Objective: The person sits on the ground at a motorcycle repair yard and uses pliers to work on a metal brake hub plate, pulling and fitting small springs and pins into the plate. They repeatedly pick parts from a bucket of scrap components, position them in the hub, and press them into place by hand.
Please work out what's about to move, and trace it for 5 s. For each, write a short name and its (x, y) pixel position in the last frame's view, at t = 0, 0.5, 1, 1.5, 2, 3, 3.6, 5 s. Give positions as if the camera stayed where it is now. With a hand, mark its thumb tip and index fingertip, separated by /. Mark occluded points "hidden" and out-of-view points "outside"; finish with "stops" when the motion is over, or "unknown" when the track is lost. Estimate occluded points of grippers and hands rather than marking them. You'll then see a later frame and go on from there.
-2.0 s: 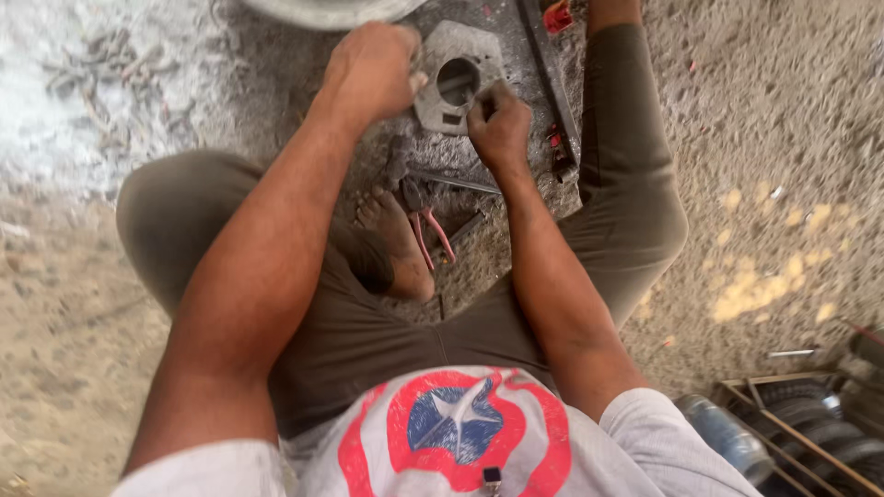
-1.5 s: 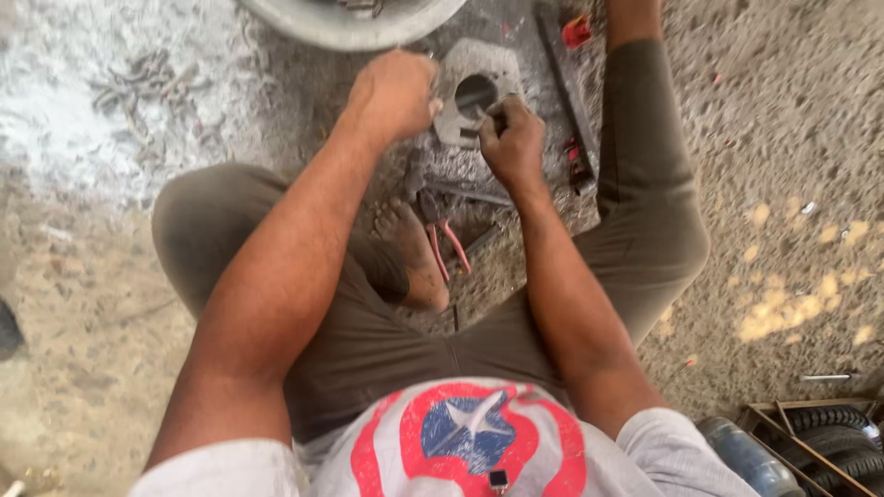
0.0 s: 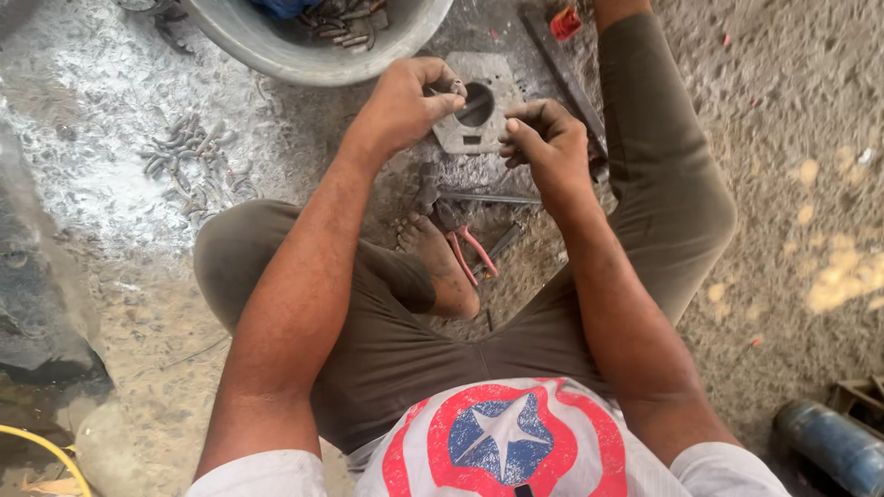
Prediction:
metal hammer: (472, 196) (472, 196) (459, 194) (465, 189) (481, 182) (498, 127) (478, 138) (493, 112)
small curved metal wire piece: (457, 95) (439, 88) (450, 116) hidden hidden hidden hidden hidden
left hand: (460, 103)/(455, 98) (437, 81)/(445, 73) (445, 111)/(443, 103) (424, 100)/(432, 93) (423, 97)/(428, 92) unknown
right hand: (511, 126)/(510, 118) (465, 163)/(472, 153) (468, 180)/(477, 173) (458, 195)/(456, 176) (471, 187)/(499, 191) (485, 125)/(480, 136) (466, 132)/(472, 152) (486, 122)/(486, 140)

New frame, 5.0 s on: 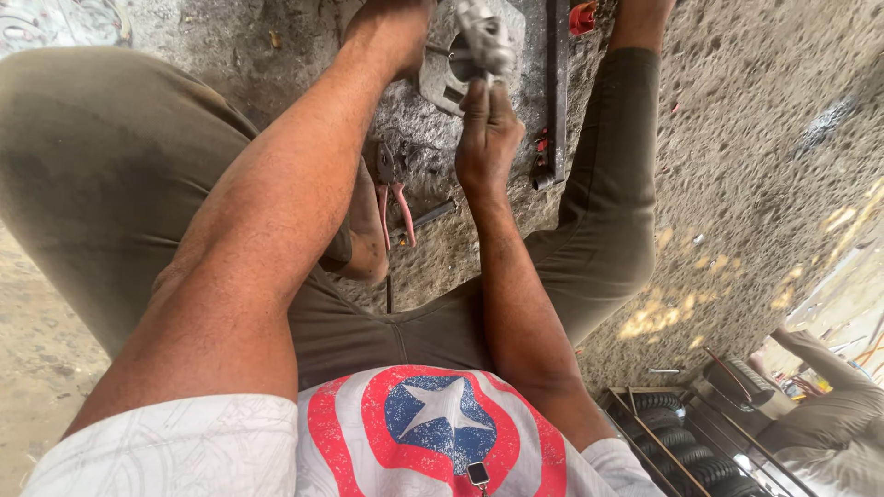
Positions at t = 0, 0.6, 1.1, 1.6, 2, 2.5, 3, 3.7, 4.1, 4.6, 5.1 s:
metal hammer: (488, 80) (464, 101) stops
left hand: (399, 52)/(410, 28) (409, 45)/(421, 24) (419, 36)/(425, 16) (413, 45)/(419, 32) stops
right hand: (474, 87)/(461, 104) (467, 72)/(456, 89) (472, 62)/(457, 97) (467, 64)/(453, 98) (464, 65)/(453, 99) stops

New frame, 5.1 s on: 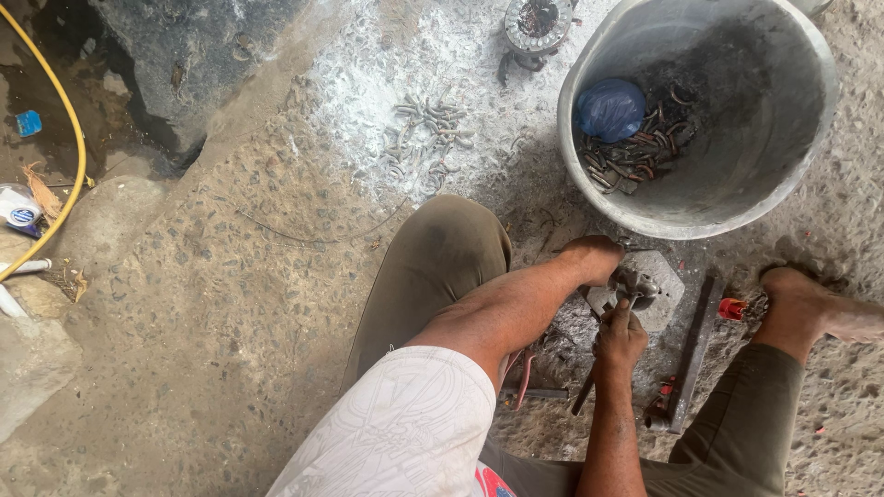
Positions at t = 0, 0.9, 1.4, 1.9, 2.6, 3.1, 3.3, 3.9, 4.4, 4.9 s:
metal hammer: (615, 323) (614, 322) (616, 323) (656, 324) (639, 316) (638, 318) (636, 318) (646, 318) (626, 321) (575, 342)
small curved metal wire piece: hidden hidden hidden (624, 250) (620, 253) (625, 251) (625, 252) (610, 275) (617, 270) (618, 271)
left hand: (596, 274)/(601, 268) (597, 276)/(602, 269) (600, 276)/(604, 267) (592, 279)/(595, 267) (584, 271)/(587, 264) (589, 268)/(601, 264) (598, 275)/(595, 267) (592, 279)/(604, 267) (598, 273)/(614, 267) (617, 274)/(620, 264)
right hand: (625, 301)/(603, 321) (624, 300)/(602, 319) (623, 299)/(603, 318) (663, 317)/(634, 329) (637, 310)/(615, 321) (635, 309)/(613, 322) (633, 311)/(612, 323) (642, 316)/(627, 317) (623, 311)/(604, 323) (566, 336)/(567, 343)

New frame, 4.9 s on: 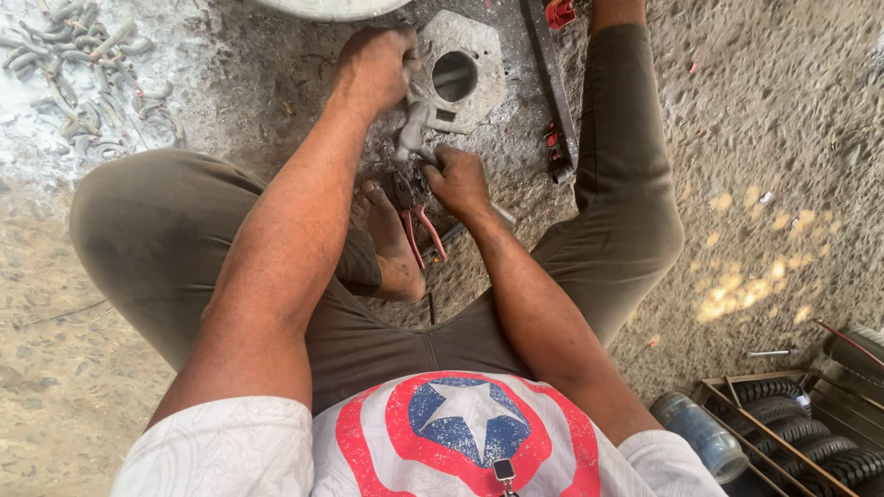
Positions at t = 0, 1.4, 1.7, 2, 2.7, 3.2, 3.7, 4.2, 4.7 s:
small curved metal wire piece: (413, 61) hidden hidden hidden hidden hidden hidden (412, 83) (432, 75)
left hand: (414, 65)/(410, 51) (411, 76)/(406, 57) (403, 73)/(398, 62) (396, 66)/(393, 58) (397, 62)/(389, 56) (397, 65)/(390, 59) (397, 68)/(389, 61) (403, 72)/(395, 62) (440, 83)/(434, 77)
right hand: (422, 164)/(430, 170) (449, 97)/(455, 90) (458, 93)/(471, 79) (436, 107)/(441, 92) (432, 105)/(439, 95) (424, 108)/(440, 92) (432, 103)/(440, 91) (431, 106)/(441, 97) (445, 88)/(452, 84)

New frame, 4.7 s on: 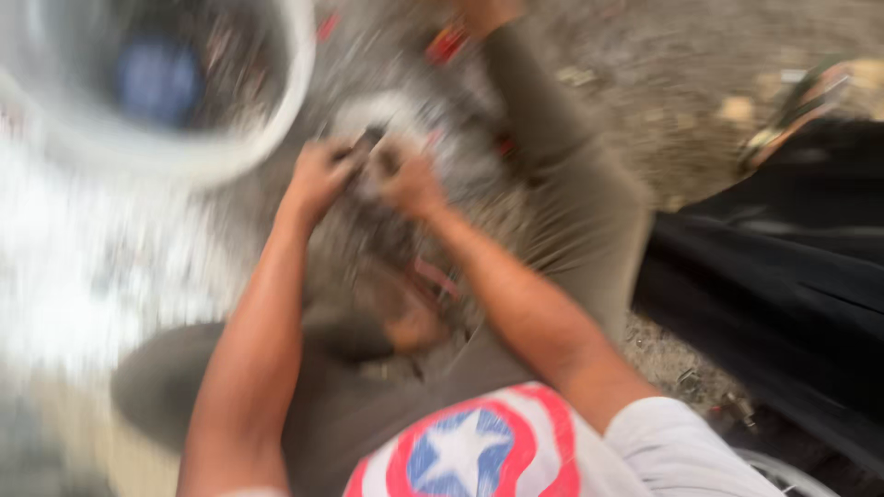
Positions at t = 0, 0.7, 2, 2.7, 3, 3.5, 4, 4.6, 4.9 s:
pink-handled pliers: (425, 271) (425, 271) (425, 271) (425, 271) (425, 271) (425, 271) (425, 270) (425, 268) (401, 225)
small curved metal wire piece: (355, 157) (367, 138) hidden (374, 124) (374, 119) (351, 148) (334, 169) (343, 140) (331, 135)
left hand: (361, 161)/(359, 157) (354, 151)/(345, 120) (343, 154)/(342, 141) (362, 124)/(361, 107) (367, 132)/(367, 108) (345, 162)/(340, 150) (343, 171)/(336, 161) (350, 145)/(339, 128) (329, 138)/(324, 126)
right hand: (368, 162)/(374, 155) (376, 147)/(380, 145) (383, 158)/(385, 155) (390, 137)/(391, 131) (382, 136)/(386, 132) (392, 177)/(397, 174) (425, 293)/(424, 280) (392, 263)/(406, 266) (406, 256)/(405, 242)

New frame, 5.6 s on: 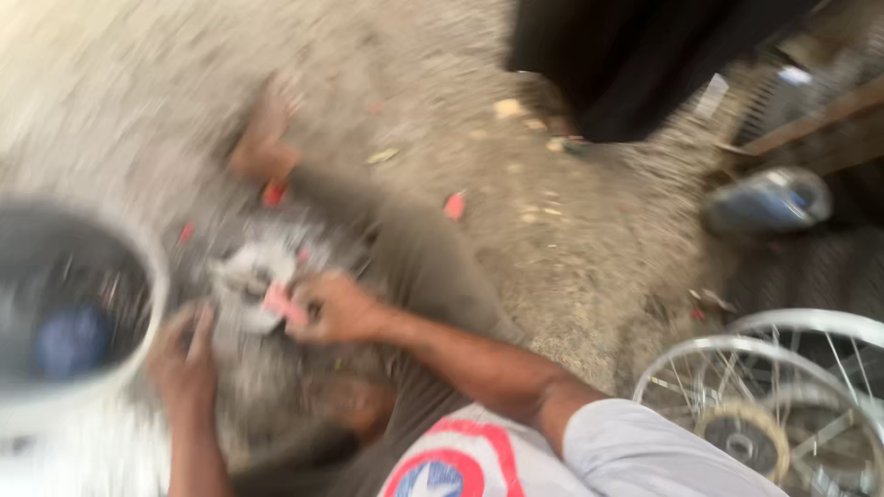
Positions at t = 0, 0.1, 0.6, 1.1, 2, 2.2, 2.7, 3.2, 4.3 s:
pink-handled pliers: (274, 297) (268, 302) (255, 291) (249, 300) (249, 316) (253, 305) (255, 298) (257, 304) (236, 324)
small curved metal wire piece: (206, 303) (205, 304) (204, 307) (201, 314) (201, 315) (205, 310) (201, 309) (187, 314) (180, 322)
left hand: (209, 313)/(198, 306) (206, 311)/(200, 301) (208, 307)/(201, 302) (212, 311)/(201, 310) (221, 307)/(208, 311) (218, 308)/(206, 313) (212, 309)/(196, 312) (193, 315)/(192, 315) (160, 317)/(173, 314)
right hand: (292, 330)/(301, 312) (290, 321)/(288, 303) (287, 305)/(299, 298) (287, 315)/(297, 309) (286, 323)/(297, 316) (284, 323)/(295, 317) (286, 318)/(294, 311) (290, 326)/(296, 315) (278, 339)/(264, 319)

